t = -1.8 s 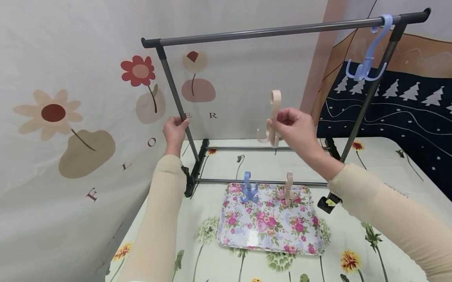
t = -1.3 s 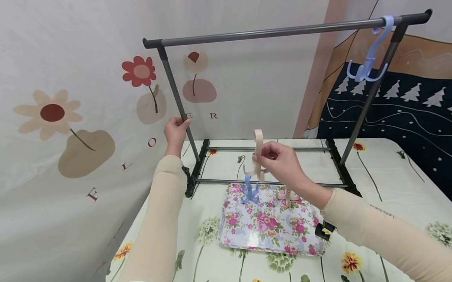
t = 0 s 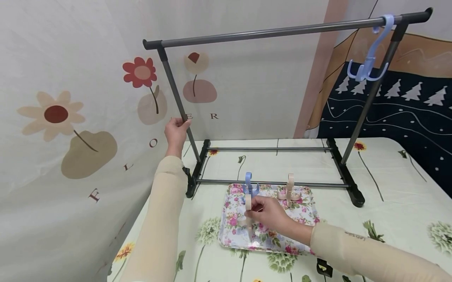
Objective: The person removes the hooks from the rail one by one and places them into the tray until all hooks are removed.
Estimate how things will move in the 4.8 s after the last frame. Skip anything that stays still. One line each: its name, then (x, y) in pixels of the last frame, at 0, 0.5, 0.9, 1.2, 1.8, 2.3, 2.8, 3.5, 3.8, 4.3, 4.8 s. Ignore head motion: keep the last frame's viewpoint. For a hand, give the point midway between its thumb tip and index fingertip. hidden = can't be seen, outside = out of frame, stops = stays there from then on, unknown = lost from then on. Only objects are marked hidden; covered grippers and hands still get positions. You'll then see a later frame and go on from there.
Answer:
right hand: (241, 215) (239, 216) (238, 217) (238, 216) (245, 210) (257, 190) (278, 154) (308, 118) (326, 101) (353, 74) unknown

